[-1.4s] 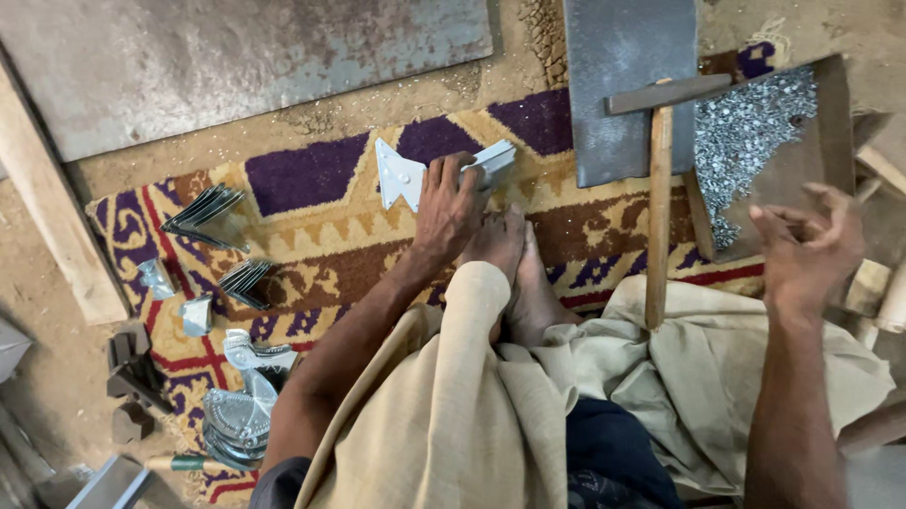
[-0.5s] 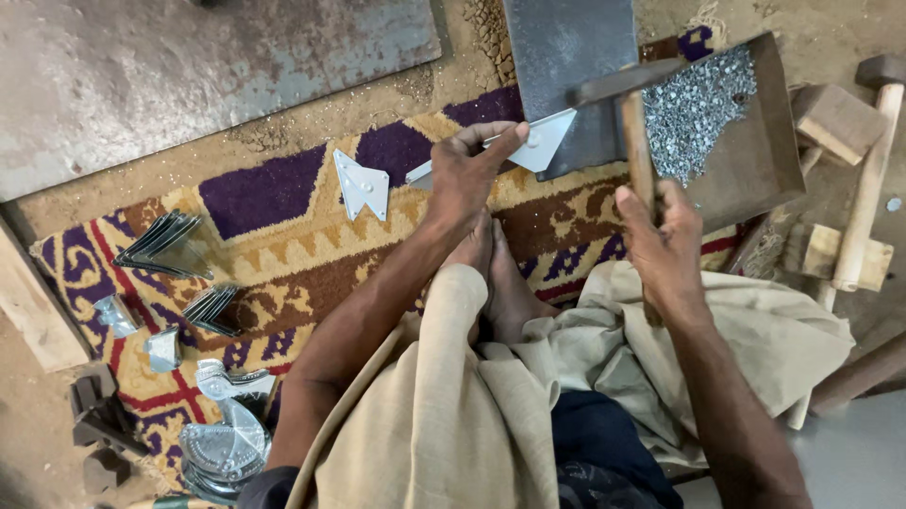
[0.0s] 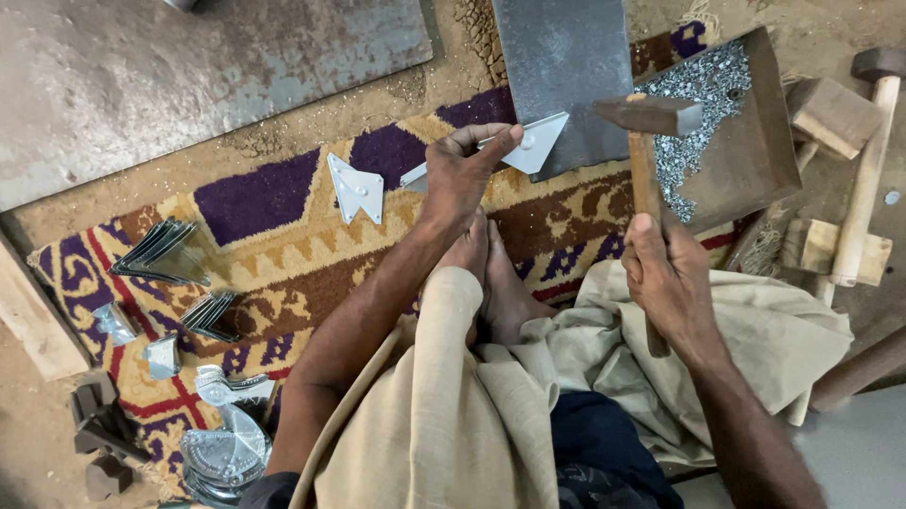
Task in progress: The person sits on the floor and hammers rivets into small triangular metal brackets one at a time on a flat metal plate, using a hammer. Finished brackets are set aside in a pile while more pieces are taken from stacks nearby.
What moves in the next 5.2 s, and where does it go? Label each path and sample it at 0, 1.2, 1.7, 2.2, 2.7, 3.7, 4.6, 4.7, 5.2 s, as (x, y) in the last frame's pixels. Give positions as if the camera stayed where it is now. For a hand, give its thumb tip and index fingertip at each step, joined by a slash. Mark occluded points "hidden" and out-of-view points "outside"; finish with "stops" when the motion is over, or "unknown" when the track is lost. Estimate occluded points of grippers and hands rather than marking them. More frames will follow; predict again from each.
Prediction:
wooden-handled cross-peen hammer: (646, 184) (743, 184) (605, 171) (621, 168) (621, 168) (621, 168) (629, 188) (636, 189) (630, 200)
triangular metal bracket: (534, 143) (530, 137) (509, 128) (500, 155) (498, 155) (491, 140) (524, 137) stops
left hand: (513, 134)/(510, 133) (513, 129)/(509, 129) (482, 128)/(485, 127) (485, 159)/(492, 135) (495, 140)/(494, 128) (483, 115)/(487, 116) (515, 110)/(514, 113) stops
right hand: (646, 225)/(634, 255) (697, 232)/(667, 240) (621, 187)/(589, 223) (656, 110)/(657, 113) (670, 153)/(672, 154) (557, 130)/(599, 75) (635, 223)/(623, 253) (643, 230)/(627, 255) (626, 226)/(637, 186)

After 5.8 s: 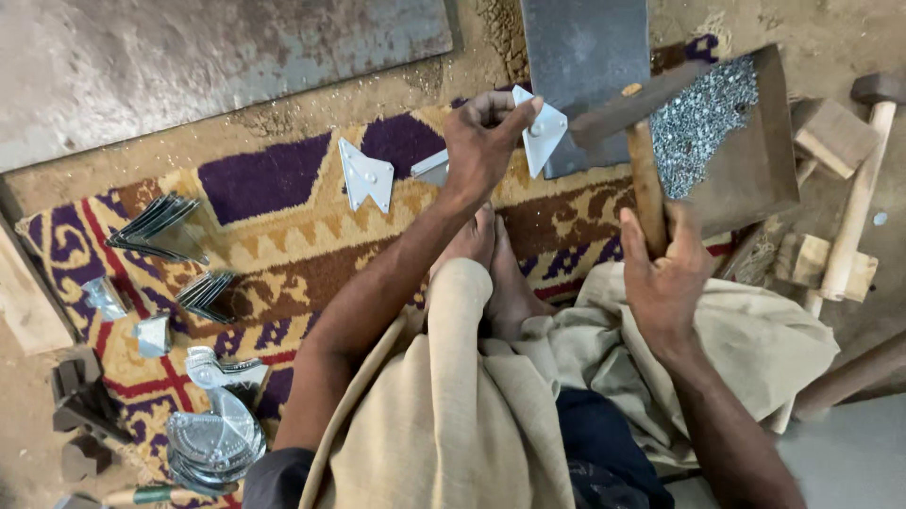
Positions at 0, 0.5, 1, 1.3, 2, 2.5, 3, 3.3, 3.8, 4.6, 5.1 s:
wooden-handled cross-peen hammer: (646, 177) (616, 178) (622, 171) (622, 171) (622, 171) (622, 171) (648, 190) (651, 203) (607, 197) (622, 192) (621, 175)
triangular metal bracket: (538, 130) (536, 122) (471, 120) (474, 123) (486, 112) (517, 106) (539, 99) (540, 100) (538, 98) (540, 98) (369, 175)
left hand: (534, 101)/(528, 108) (532, 89)/(526, 95) (454, 102)/(455, 104) (477, 111)/(473, 103) (475, 102)/(479, 100) (503, 104)/(500, 105) (522, 96)/(517, 104) (527, 97)/(519, 106) (529, 98)/(517, 111) (532, 91)/(522, 102) (363, 152)/(346, 142)
right hand: (631, 208)/(651, 207) (615, 216)/(615, 227) (684, 125)/(672, 143) (661, 116)/(662, 114) (668, 141)/(735, 105) (608, 173)/(683, 148) (639, 226)/(628, 247) (649, 245)/(631, 257) (613, 238)/(613, 260) (628, 233)/(625, 251) (668, 167)/(648, 192)

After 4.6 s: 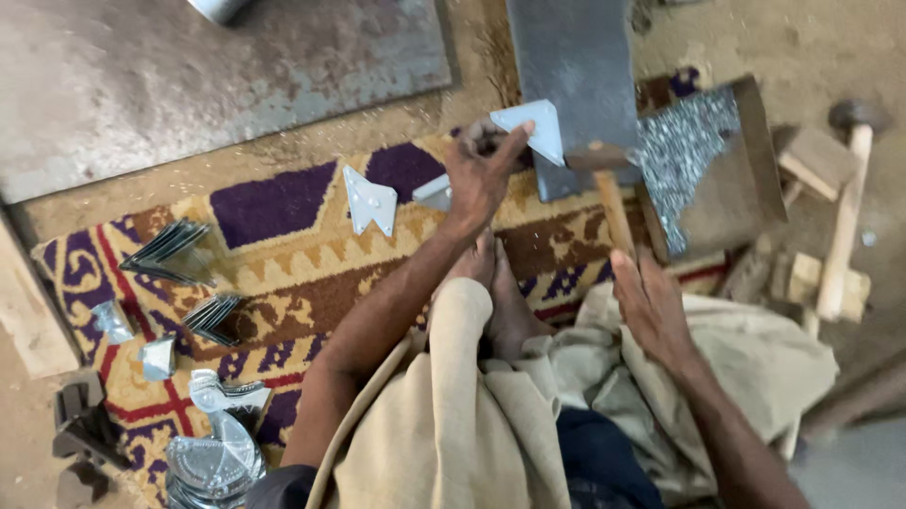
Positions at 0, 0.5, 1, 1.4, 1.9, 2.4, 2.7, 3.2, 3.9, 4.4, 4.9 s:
wooden-handled cross-peen hammer: (616, 215) (614, 198) (614, 198) (614, 198) (614, 198) (610, 197) (650, 200) (639, 214) (617, 212) (746, 224) (608, 198)
triangular metal bracket: (534, 127) (372, 200) (352, 203) stops
triangular metal bracket: hidden (450, 190) (455, 189) (455, 190) (455, 189) (482, 174) (539, 177) (540, 175) (537, 176) (534, 166) (512, 164)
left hand: (527, 121)/(517, 131) (367, 179)/(351, 169) (460, 210)/(448, 174) (453, 219)/(437, 189) (464, 224)/(444, 192) (467, 174)/(461, 156) (526, 167)/(525, 166) (527, 166)/(524, 163) (529, 165)/(525, 167) (522, 158)/(519, 161) (495, 162)/(494, 164)
right hand: (624, 254)/(622, 271) (659, 191)/(642, 214) (686, 208)/(699, 216) (699, 195)/(693, 191) (568, 180)/(599, 145) (595, 228)/(614, 219) (630, 227)/(625, 244) (637, 252)/(628, 277) (624, 251)/(624, 283) (679, 259)/(662, 270) (625, 208)/(592, 243)

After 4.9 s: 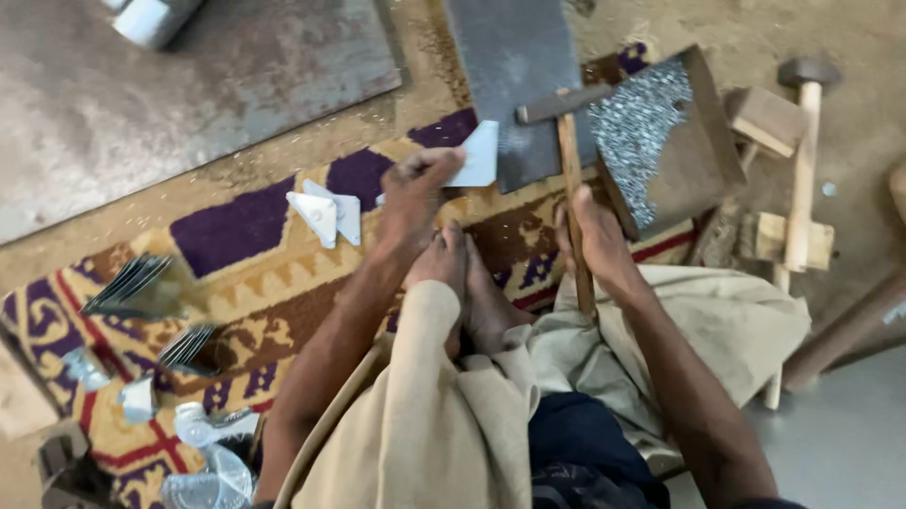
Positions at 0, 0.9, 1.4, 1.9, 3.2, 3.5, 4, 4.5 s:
wooden-handled cross-peen hammer: (573, 180) (584, 169) (584, 169) (612, 179) (589, 179) (596, 185) (580, 166) (580, 166)
triangular metal bracket: (474, 157) (466, 179) (473, 156) (493, 149) (489, 141) (491, 141) (433, 144) (435, 144)
left hand: (457, 157)/(457, 159) (461, 159)/(463, 153) (459, 135)/(461, 134) (483, 125)/(481, 130) (483, 119)/(476, 128) (482, 116)/(476, 125) (413, 119)/(415, 128) (435, 134)/(427, 130)
right hand: (591, 188)/(564, 227) (633, 141)/(688, 106) (536, 169)/(595, 110) (603, 217)/(603, 242) (592, 228)/(591, 249) (600, 224)/(600, 227) (615, 146)/(614, 188) (640, 143)/(641, 136)

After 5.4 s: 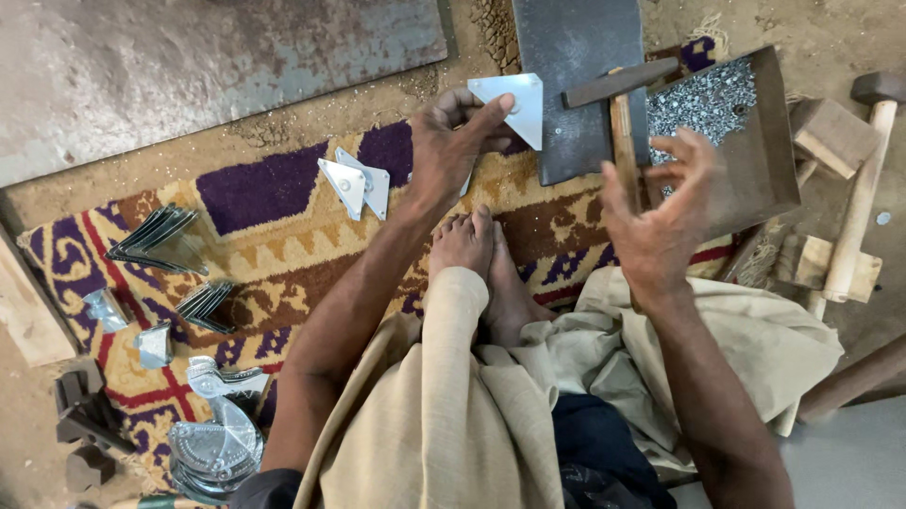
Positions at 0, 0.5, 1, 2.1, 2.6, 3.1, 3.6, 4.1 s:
wooden-handled cross-peen hammer: (624, 163) (640, 189) (612, 189) (647, 198) (618, 187) (642, 185) (618, 193) (619, 170)
triangular metal bracket: (514, 107) (534, 101) (534, 99) (536, 101) (535, 99) (533, 99) (532, 102) (419, 146)
left hand: (502, 103)/(498, 103) (521, 99)/(512, 100) (527, 98)/(514, 101) (526, 99)/(515, 107) (526, 93)/(515, 99) (529, 97)/(518, 103) (529, 98)/(511, 112) (407, 132)/(407, 130)
right hand: (598, 172)/(671, 133) (637, 223)/(630, 248) (625, 229)/(622, 247) (633, 232)/(641, 215) (626, 229)/(640, 204) (618, 221)/(635, 217) (624, 230)/(624, 240) (662, 171)/(640, 192)

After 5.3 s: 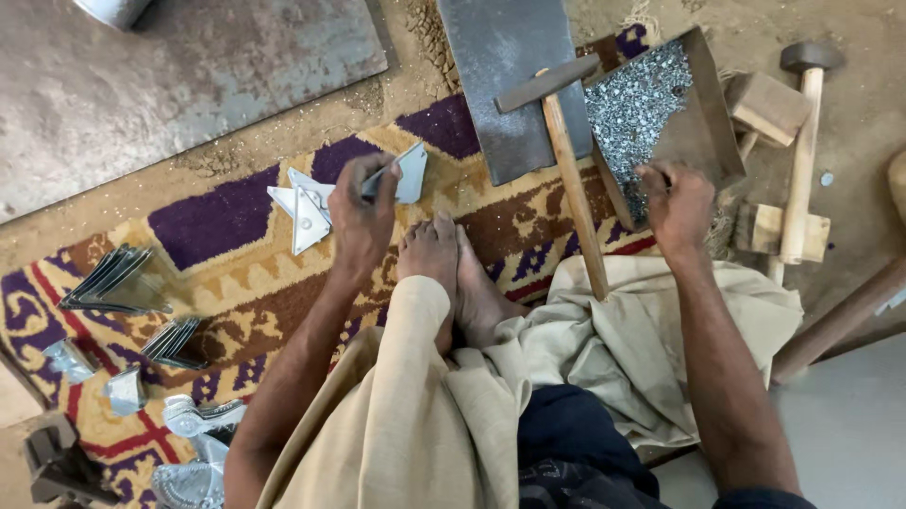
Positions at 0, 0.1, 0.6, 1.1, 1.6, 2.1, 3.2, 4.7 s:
wooden-handled cross-peen hammer: (569, 165) (569, 165) (569, 165) (581, 154) (595, 180) (587, 177) (577, 178) (587, 161)
triangular metal bracket: (402, 173) (401, 166) (438, 149) (479, 147) (486, 146) (487, 146) (484, 135) (448, 165)
left hand: (398, 171)/(394, 163) (398, 166)/(386, 152) (421, 142)/(429, 136) (460, 140)/(463, 136) (467, 138)/(469, 136) (470, 135)/(470, 137) (463, 123)/(464, 124) (436, 133)/(440, 132)
right hand: (637, 168)/(647, 167) (643, 167)/(649, 163) (535, 137)/(541, 133) (568, 189)/(582, 195) (593, 215)/(589, 237) (596, 219)/(590, 229) (567, 208)/(565, 231) (631, 139)/(631, 132)

